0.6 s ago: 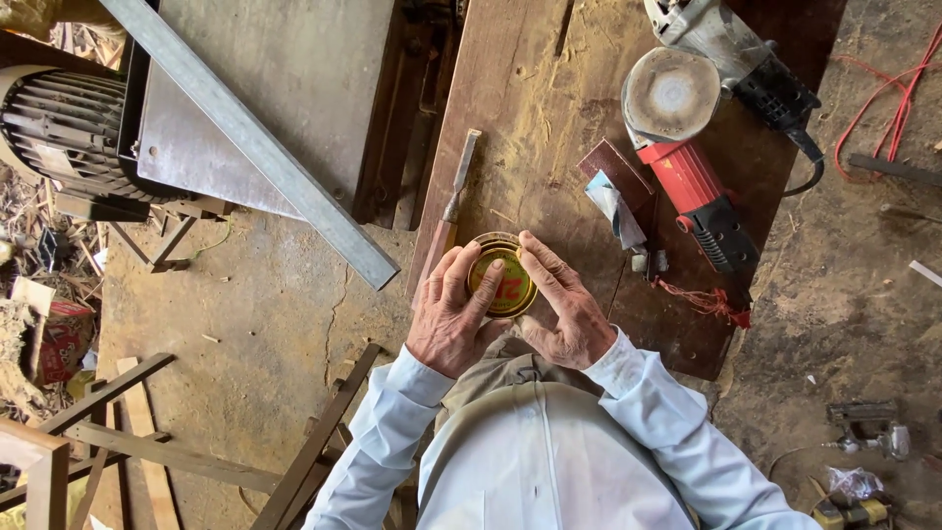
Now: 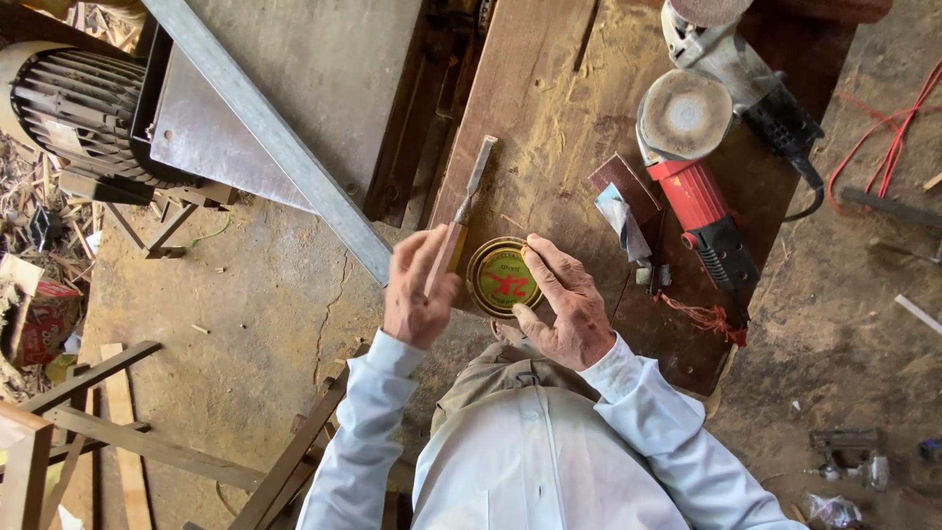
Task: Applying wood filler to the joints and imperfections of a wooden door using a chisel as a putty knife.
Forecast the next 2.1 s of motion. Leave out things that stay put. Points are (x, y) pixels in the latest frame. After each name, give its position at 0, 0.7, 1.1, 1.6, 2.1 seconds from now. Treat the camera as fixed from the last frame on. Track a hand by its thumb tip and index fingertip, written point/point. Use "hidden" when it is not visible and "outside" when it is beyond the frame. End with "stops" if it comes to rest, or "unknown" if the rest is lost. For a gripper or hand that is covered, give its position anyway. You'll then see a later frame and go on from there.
chisel with reddish wooden handle: (462, 218) (312, 271) (356, 336) (430, 439) (506, 397)
left hand: (464, 281)/(449, 229) (444, 254)/(397, 216) (469, 287)/(433, 264) (470, 398)/(442, 372) (532, 373)/(520, 347)
right hand: (513, 306)/(521, 248) (504, 308)/(525, 245) (501, 309)/(525, 246) (501, 322)/(529, 250) (500, 308)/(527, 249)

